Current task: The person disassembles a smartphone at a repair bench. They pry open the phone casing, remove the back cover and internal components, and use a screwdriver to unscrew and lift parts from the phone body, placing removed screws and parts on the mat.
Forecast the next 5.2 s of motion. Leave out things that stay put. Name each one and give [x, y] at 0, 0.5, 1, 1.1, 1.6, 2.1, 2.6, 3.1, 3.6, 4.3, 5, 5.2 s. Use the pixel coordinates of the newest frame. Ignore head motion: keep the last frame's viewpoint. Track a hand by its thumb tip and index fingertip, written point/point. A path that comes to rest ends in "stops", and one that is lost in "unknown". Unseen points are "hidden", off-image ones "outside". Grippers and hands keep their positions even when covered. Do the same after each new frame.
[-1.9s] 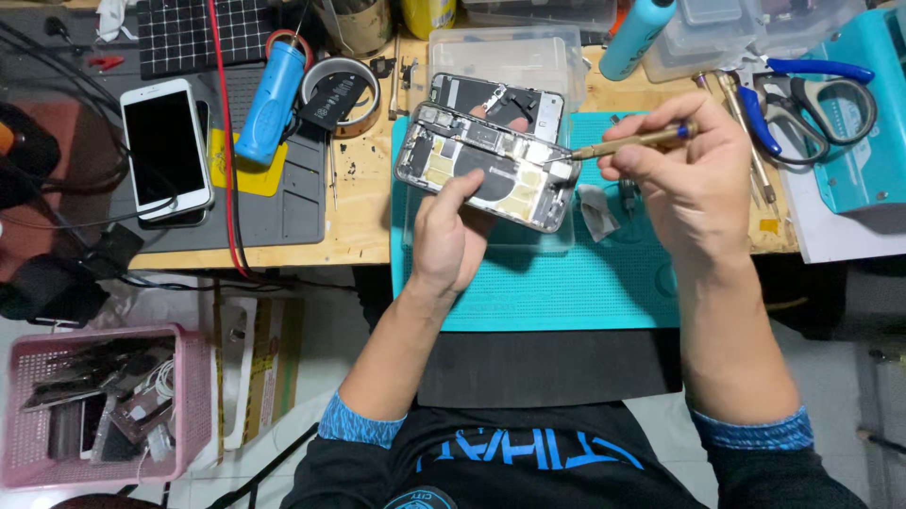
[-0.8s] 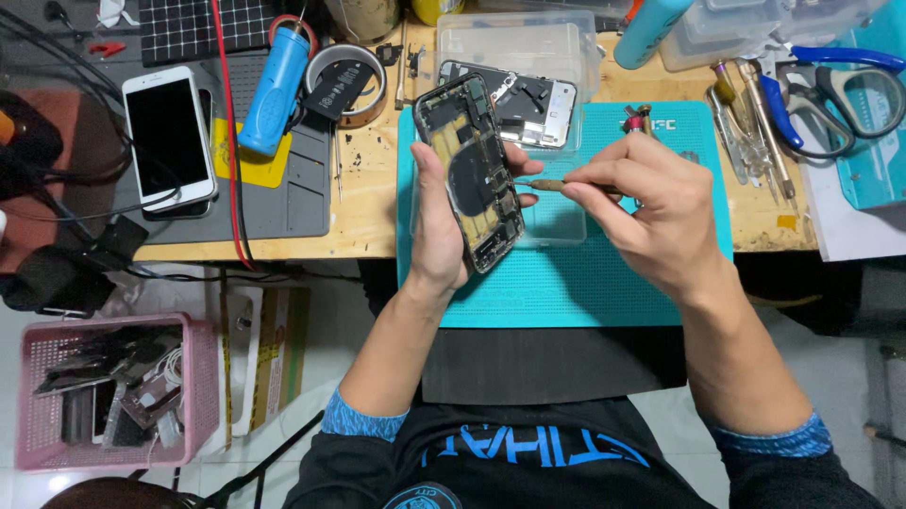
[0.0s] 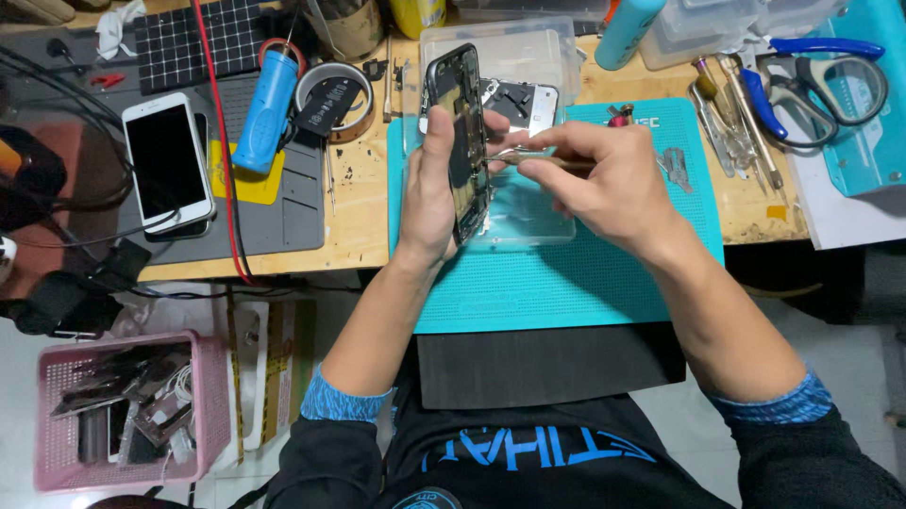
opened smartphone body: [460, 144] [463, 159] [463, 161] [461, 160] [460, 169] [466, 177] [464, 190] stops
brass precision screwdriver with blue band: [555, 161] [551, 174] [564, 162] [576, 153] [550, 154] [526, 166] [515, 163] [504, 165] [493, 172] [493, 172] [498, 164] [500, 166]
left hand: [427, 114]/[497, 125] [419, 124]/[502, 129] [407, 122]/[498, 116] [399, 124]/[501, 113] [478, 168]/[489, 146] [471, 169]/[431, 104] [464, 193]/[435, 142] [490, 224]/[479, 192] [492, 226]/[481, 196] [475, 210]/[468, 167] [497, 225]/[491, 184] [499, 224]/[491, 182]
right hand: [531, 164]/[530, 161] [531, 176]/[539, 174] [537, 156]/[549, 146] [535, 145]/[562, 130] [517, 162]/[554, 102] [504, 187]/[501, 123] [496, 186]/[498, 119] [494, 185]/[487, 129] [494, 197]/[480, 143] [493, 190]/[474, 142] [489, 189]/[476, 131] [489, 185]/[478, 131]

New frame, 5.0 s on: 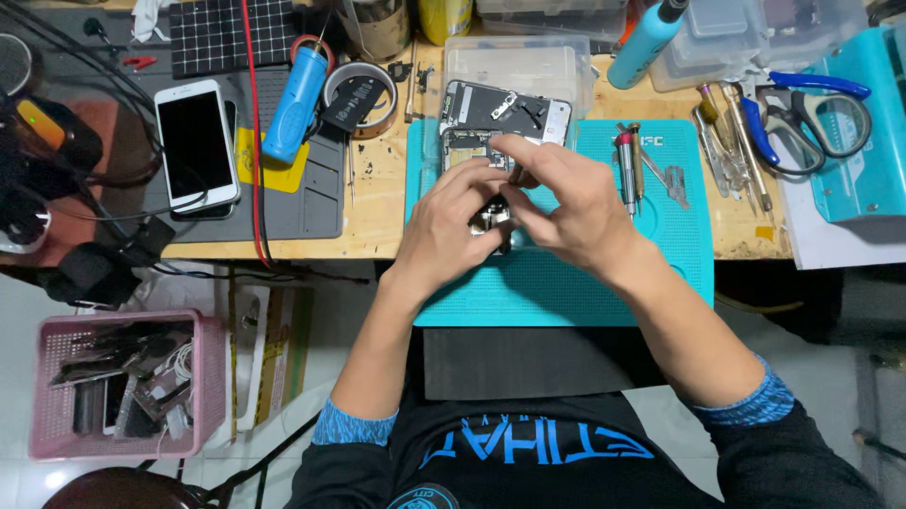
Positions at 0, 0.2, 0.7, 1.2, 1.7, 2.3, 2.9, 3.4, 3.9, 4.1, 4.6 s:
opened smartphone body: [477, 188] [476, 189] [476, 190] [477, 190] [477, 190] [476, 192] [475, 192] [475, 190] [476, 193] [490, 199] [496, 191]
brass precision screwdriver with blue band: [515, 171] [516, 173] [513, 173] [512, 170] [511, 171] [516, 171] [529, 162] [568, 152] [621, 135] [598, 141] [535, 172]
left hand: [507, 227]/[505, 188] [509, 226]/[505, 186] [508, 224]/[501, 184] [507, 226]/[496, 195] [507, 224]/[497, 193] [503, 224]/[499, 185] [508, 230]/[491, 153] [452, 182]/[442, 149] [446, 172]/[436, 137] [461, 193]/[450, 156] [451, 182]/[454, 159]
right hand: [504, 194]/[498, 140] [504, 190]/[500, 139] [509, 189]/[497, 142] [504, 191]/[490, 137] [510, 195]/[497, 134] [507, 193]/[510, 130] [513, 191]/[540, 108] [555, 168]/[554, 160] [607, 143]/[609, 131] [586, 155]/[587, 147] [525, 188]/[542, 174]

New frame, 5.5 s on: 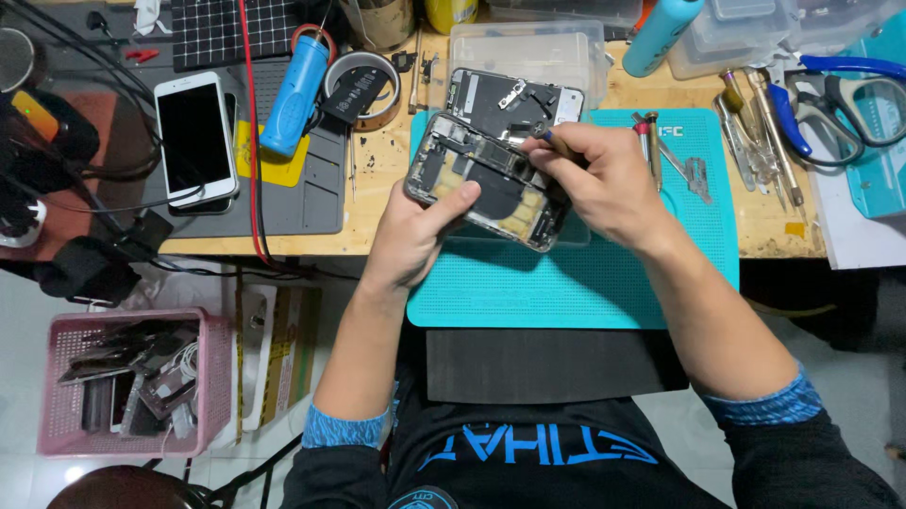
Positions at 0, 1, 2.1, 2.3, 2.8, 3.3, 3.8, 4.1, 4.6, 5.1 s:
opened smartphone body: [488, 181] [495, 214] stops
brass precision screwdriver with blue band: [561, 146] [596, 150] [547, 143] stops
left hand: [475, 188]/[479, 152] [492, 208]/[458, 135] [500, 200]/[464, 130] [499, 202]/[465, 134] [501, 202]/[483, 125] [512, 198]/[506, 114] [517, 194]/[503, 122] [518, 190]/[502, 125] stops
right hand: [536, 155]/[533, 161] [578, 161]/[588, 134] [533, 154]/[530, 112] [536, 157]/[539, 101] [536, 155]/[527, 100] [544, 149]/[530, 97] [538, 154]/[531, 100] [529, 158]/[530, 94] stops

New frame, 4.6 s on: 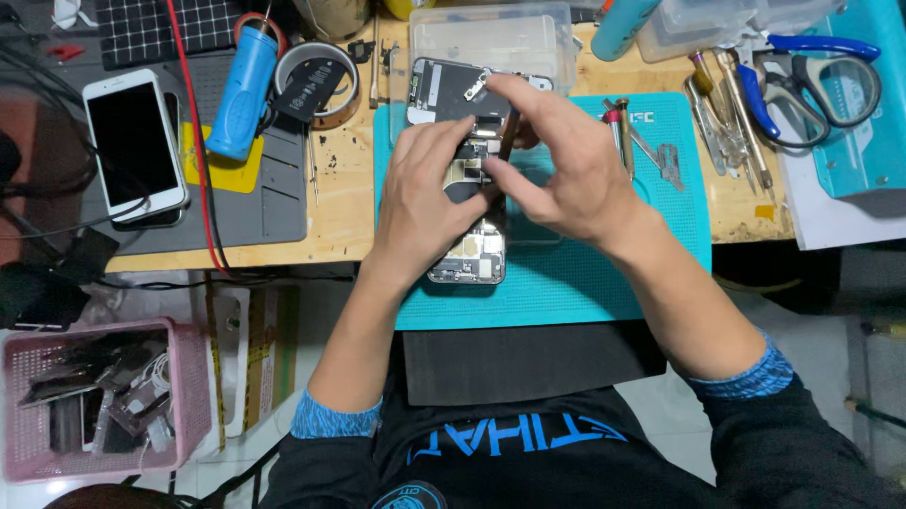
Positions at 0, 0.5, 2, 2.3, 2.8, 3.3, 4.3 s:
brass precision screwdriver with blue band: [507, 134] [508, 138] [506, 140] [507, 139] [510, 137] [513, 133] [560, 137]
left hand: [490, 189]/[469, 121] [487, 190]/[468, 123] [488, 190]/[467, 124] [488, 192]/[468, 122] [487, 191]/[468, 122] [489, 193]/[472, 122] [464, 196]/[465, 146]
right hand: [499, 160]/[497, 84] [498, 159]/[493, 84] [501, 161]/[499, 86] [500, 160]/[497, 84] [499, 166]/[507, 79] [500, 163]/[505, 79] [552, 148]/[551, 136]

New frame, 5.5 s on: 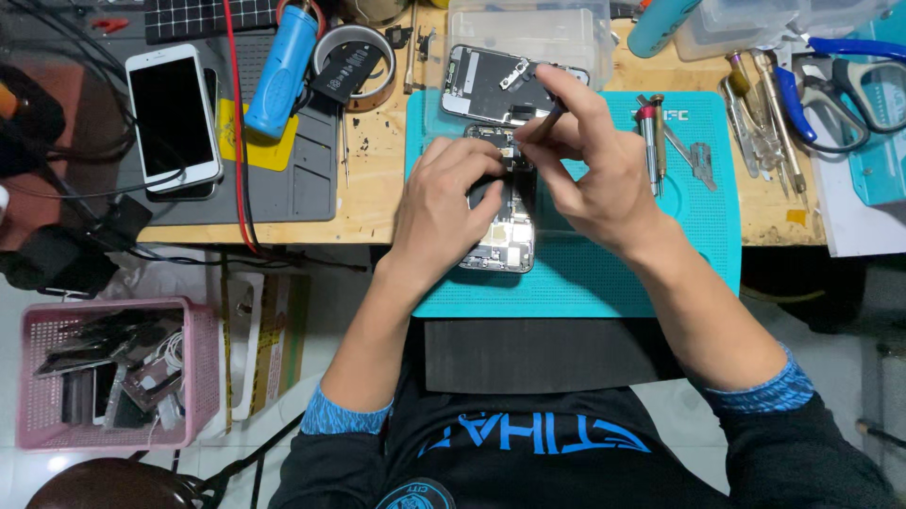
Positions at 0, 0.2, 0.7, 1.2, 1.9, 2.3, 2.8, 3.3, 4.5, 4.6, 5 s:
brass precision screwdriver with blue band: [545, 124] [543, 126] [531, 121] [523, 124] [528, 118] [527, 125] [528, 125] [530, 124] [528, 122] [533, 122] [525, 128]
left hand: [498, 186]/[494, 174] [498, 187]/[494, 175] [497, 185]/[494, 156] [494, 190]/[496, 159] [497, 187]/[497, 155] [494, 190]/[495, 157] [495, 189]/[495, 158] [496, 188]/[498, 154] [499, 187]/[498, 156] [498, 188]/[495, 148] [495, 188]/[499, 144]
right hand: [529, 145]/[549, 68] [528, 146]/[541, 71] [511, 139]/[516, 83] [511, 143]/[506, 88] [522, 140]/[506, 78] [516, 145]/[509, 79] [516, 148]/[511, 70] [523, 146]/[512, 74] [521, 149]/[525, 65] [518, 148]/[527, 63] [514, 155]/[522, 71]

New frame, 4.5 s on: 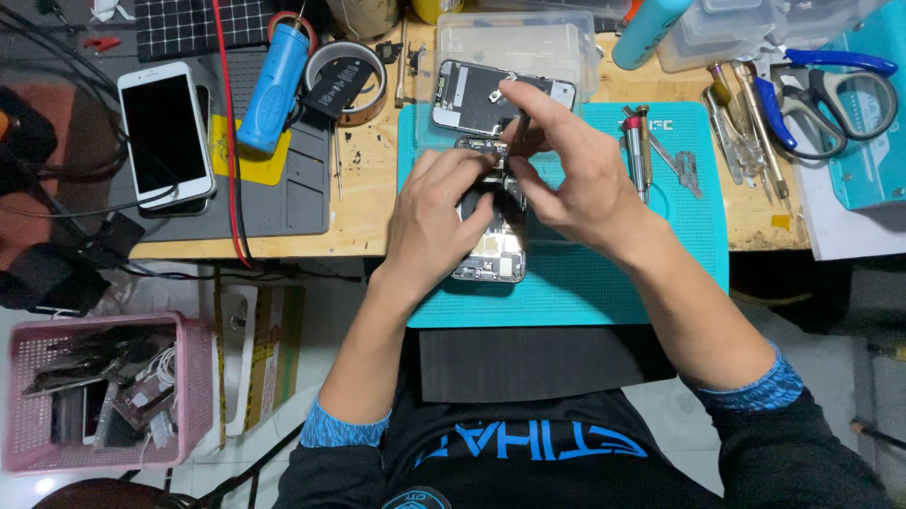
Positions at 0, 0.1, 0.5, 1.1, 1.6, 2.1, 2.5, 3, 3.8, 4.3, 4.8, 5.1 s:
opened smartphone body: [490, 209] [490, 209] [491, 209] [490, 209] [490, 209] [490, 209] [490, 209] [487, 209] [475, 144] [469, 152] [454, 170] [452, 182]
brass precision screwdriver with blue band: [517, 134] [521, 135] [514, 141] [518, 136] [520, 135] [512, 138] [529, 128] [617, 132] [636, 130] [589, 119] [617, 127] [585, 216]
left hand: [490, 198]/[489, 167] [489, 198]/[486, 160] [486, 199]/[489, 156] [489, 199]/[485, 160] [488, 199]/[483, 159] [489, 197]/[490, 158] [489, 201]/[489, 152] [463, 178]/[448, 132] [432, 152]/[420, 116] [439, 188]/[446, 170] [466, 187]/[464, 134] [443, 181]/[463, 165]
right hand: [511, 160]/[512, 80] [508, 160]/[514, 78] [504, 166]/[510, 86] [509, 161]/[512, 80] [509, 159]/[516, 75] [506, 162]/[505, 86] [511, 161]/[529, 73] [597, 146]/[606, 122] [630, 133]/[633, 127] [575, 130]/[563, 127] [602, 117]/[584, 135] [576, 219]/[586, 240]

